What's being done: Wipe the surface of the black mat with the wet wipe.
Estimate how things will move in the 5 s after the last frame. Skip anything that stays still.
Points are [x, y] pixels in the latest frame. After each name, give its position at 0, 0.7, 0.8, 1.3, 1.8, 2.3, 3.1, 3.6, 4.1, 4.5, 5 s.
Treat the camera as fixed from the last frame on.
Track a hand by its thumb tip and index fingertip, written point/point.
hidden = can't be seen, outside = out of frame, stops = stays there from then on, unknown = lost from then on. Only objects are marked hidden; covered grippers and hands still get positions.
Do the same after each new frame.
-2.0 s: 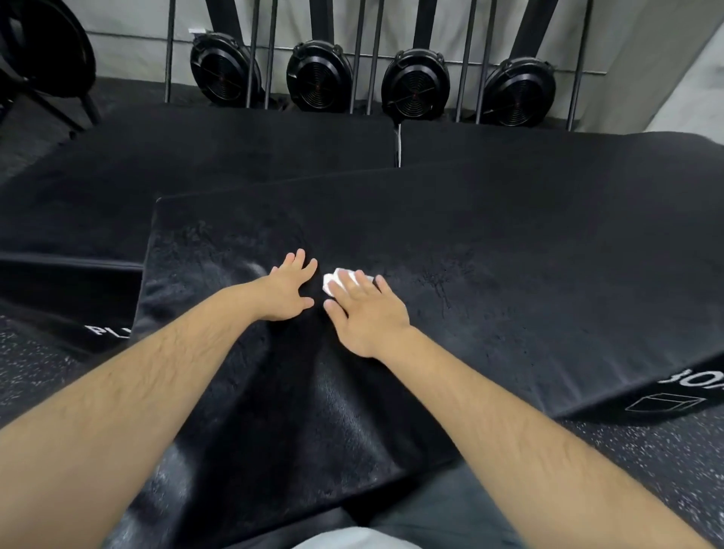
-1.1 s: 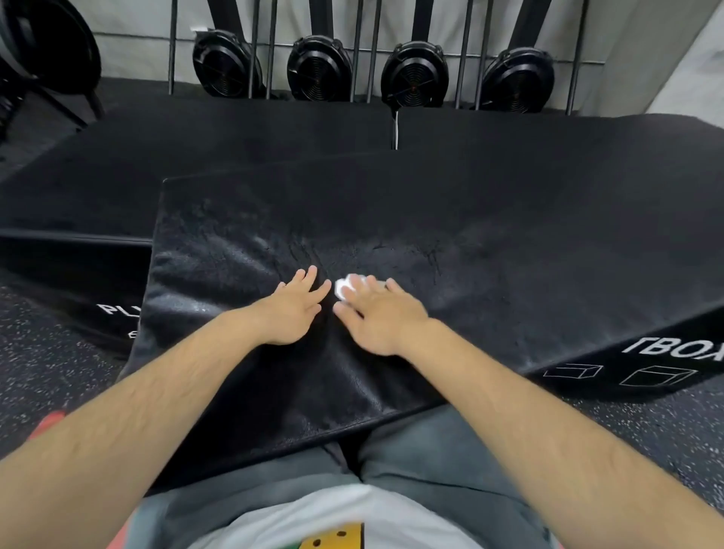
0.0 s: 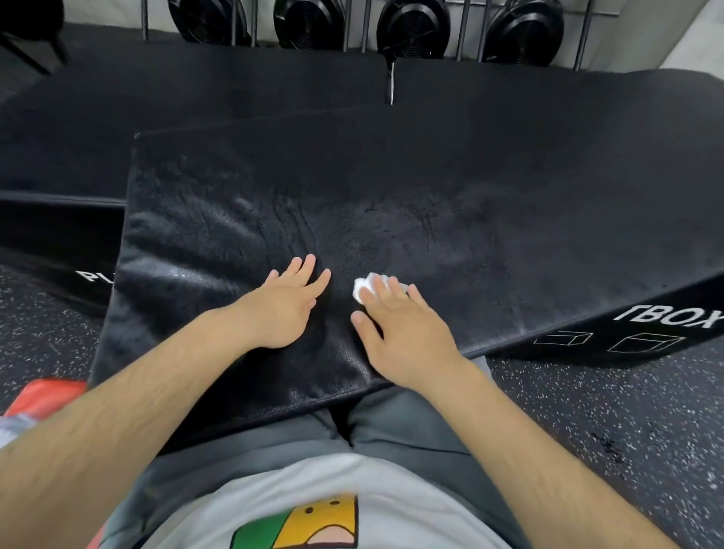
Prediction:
white wet wipe: [371, 290] [362, 335] [361, 345] [414, 334] [425, 332] [373, 364] [430, 329] [483, 320] [454, 302] [337, 328] [292, 337]
black mat: [424, 217] [424, 217] [424, 217] [424, 217] [424, 217] [424, 217] [424, 217] [420, 216] [421, 204] [390, 217] [372, 221]
left hand: [308, 297]/[326, 265] [329, 331]/[339, 292] [327, 331]/[339, 292] [341, 354]/[363, 314] [353, 351]/[376, 311] [361, 337]/[381, 310] [379, 366]/[384, 349] [407, 373]/[428, 332] [362, 345]/[401, 311] [258, 363]/[297, 332] [284, 350]/[287, 333]
right hand: [360, 312]/[360, 294] [364, 361]/[353, 345] [373, 365]/[358, 354] [420, 345]/[403, 338] [423, 348]/[408, 342] [379, 365]/[366, 367] [435, 333]/[424, 334] [505, 353]/[480, 315] [474, 325]/[456, 296] [346, 362]/[327, 336] [297, 339]/[282, 338]

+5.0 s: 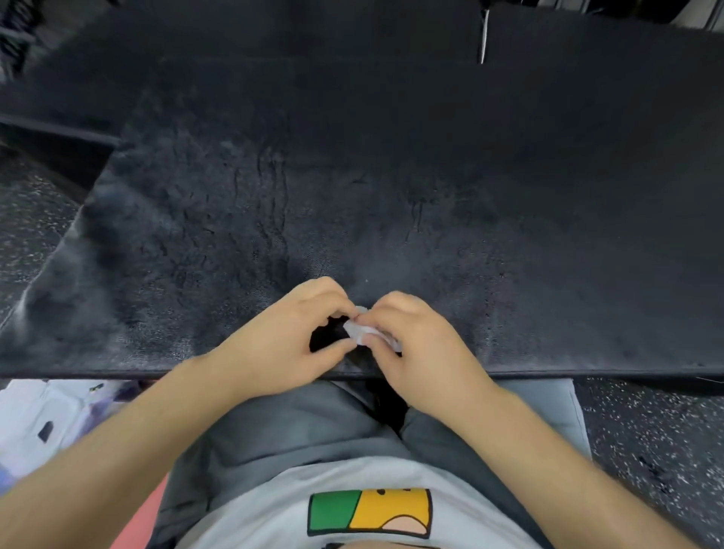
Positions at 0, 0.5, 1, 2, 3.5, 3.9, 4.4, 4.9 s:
white wet wipe: [364, 329] [365, 333] [355, 295] [344, 238] [350, 185] [362, 167] [355, 142] [373, 143]
left hand: [356, 342]/[361, 325] [369, 332]/[373, 327] [347, 296]/[351, 283] [347, 293]/[349, 250] [354, 215]/[360, 201] [370, 201]/[381, 184] [357, 169]/[373, 145] [379, 169]/[392, 149]
right hand: [369, 332]/[353, 328] [371, 332]/[359, 334] [358, 292]/[354, 303] [359, 253]/[341, 246] [399, 216]/[415, 137] [397, 220]/[414, 142] [398, 224]/[416, 141] [399, 184]/[409, 111]

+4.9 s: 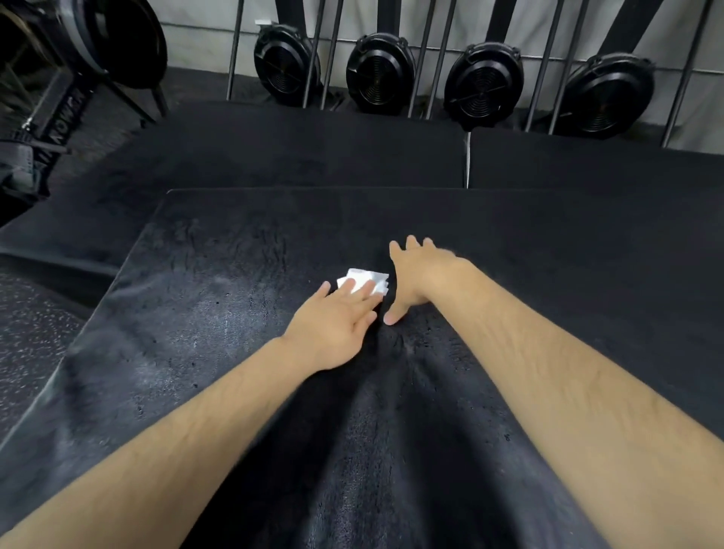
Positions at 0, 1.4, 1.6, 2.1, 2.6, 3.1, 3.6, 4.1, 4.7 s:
white wet wipe: [364, 283] [347, 223] [342, 211] [349, 185] [377, 236] [366, 225] [373, 198] [379, 196] [392, 189]
left hand: [370, 311]/[383, 286] [343, 240]/[357, 225] [343, 225]/[353, 211] [346, 194]/[358, 186] [370, 248]/[383, 247] [345, 235]/[349, 211] [349, 244]/[351, 215] stops
right hand: [391, 323]/[400, 245] [379, 328]/[383, 264] [383, 331]/[381, 265] [384, 316]/[381, 266] [379, 320]/[385, 263] [354, 243]/[358, 227] [361, 215]/[369, 208] [373, 209]/[374, 208] [388, 199]/[384, 191]

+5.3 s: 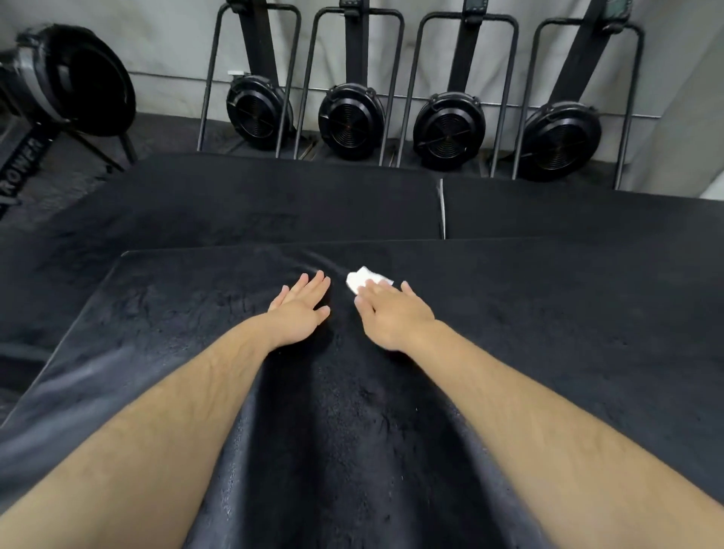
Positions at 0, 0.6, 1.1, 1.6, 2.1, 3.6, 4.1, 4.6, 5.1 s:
white wet wipe: [368, 282] [364, 295] [372, 297] [371, 298] [381, 314] [370, 326] [386, 327] [369, 361] [386, 351]
left hand: [323, 307]/[328, 277] [323, 307]/[327, 278] [322, 307]/[326, 279] [321, 306]/[326, 279] [321, 307]/[325, 279] [332, 354]/[339, 303] [335, 353]/[341, 300] [336, 362]/[340, 316] [336, 369]/[346, 325]
right hand: [362, 299]/[359, 286] [353, 312]/[362, 301] [343, 306]/[352, 288] [348, 310]/[349, 290] [352, 332]/[354, 312] [344, 345]/[344, 319] [370, 342]/[369, 326] [344, 392]/[350, 358] [368, 383]/[369, 352]

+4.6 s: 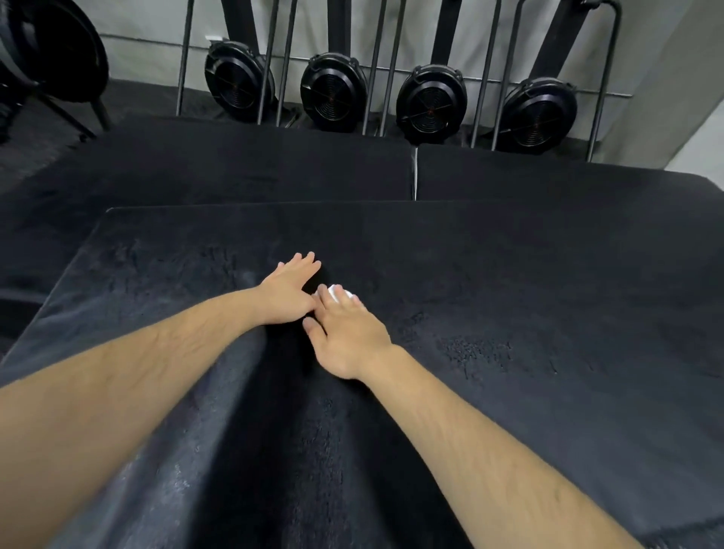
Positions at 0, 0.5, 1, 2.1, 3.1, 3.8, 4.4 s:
white wet wipe: [337, 295] [352, 288] [347, 304] [367, 313] [358, 334] [380, 362] [378, 397]
left hand: [309, 299]/[314, 262] [309, 306]/[319, 270] [309, 318]/[319, 272] [310, 345]/[326, 297] [316, 373]/[328, 328] [313, 382]/[327, 328] [323, 433]/[326, 380]
right hand: [313, 319]/[320, 295] [335, 313]/[338, 291] [325, 340]/[324, 320] [350, 335]/[354, 313] [344, 358]/[345, 330] [366, 378]/[368, 356] [361, 428]/[364, 385]

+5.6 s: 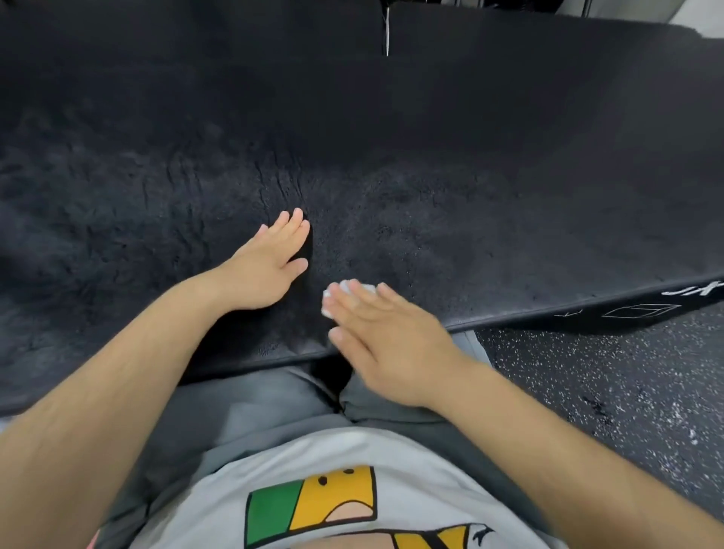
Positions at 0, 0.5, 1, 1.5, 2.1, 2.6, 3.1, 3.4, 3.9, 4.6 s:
white wet wipe: [348, 297] [399, 300] [448, 290] [434, 280] [362, 294] [330, 300] [357, 285] [347, 278] [329, 268] [332, 240]
black mat: [379, 195] [379, 195] [379, 195] [379, 187] [383, 178] [368, 180] stops
left hand: [301, 257]/[303, 216] [301, 257]/[303, 217] [306, 262]/[311, 221] [361, 337]/[390, 303] [264, 327]/[284, 294] [332, 312]/[328, 290] [315, 307]/[324, 288] [314, 306]/[324, 286] [310, 281]/[313, 250] [311, 283]/[316, 251]
right hand: [340, 333]/[330, 297] [397, 336]/[382, 298] [448, 316]/[432, 282] [443, 296]/[419, 281] [377, 298]/[361, 304] [338, 310]/[329, 314] [366, 293]/[350, 297] [363, 291]/[345, 292] [344, 273]/[328, 278] [354, 260]/[336, 259]

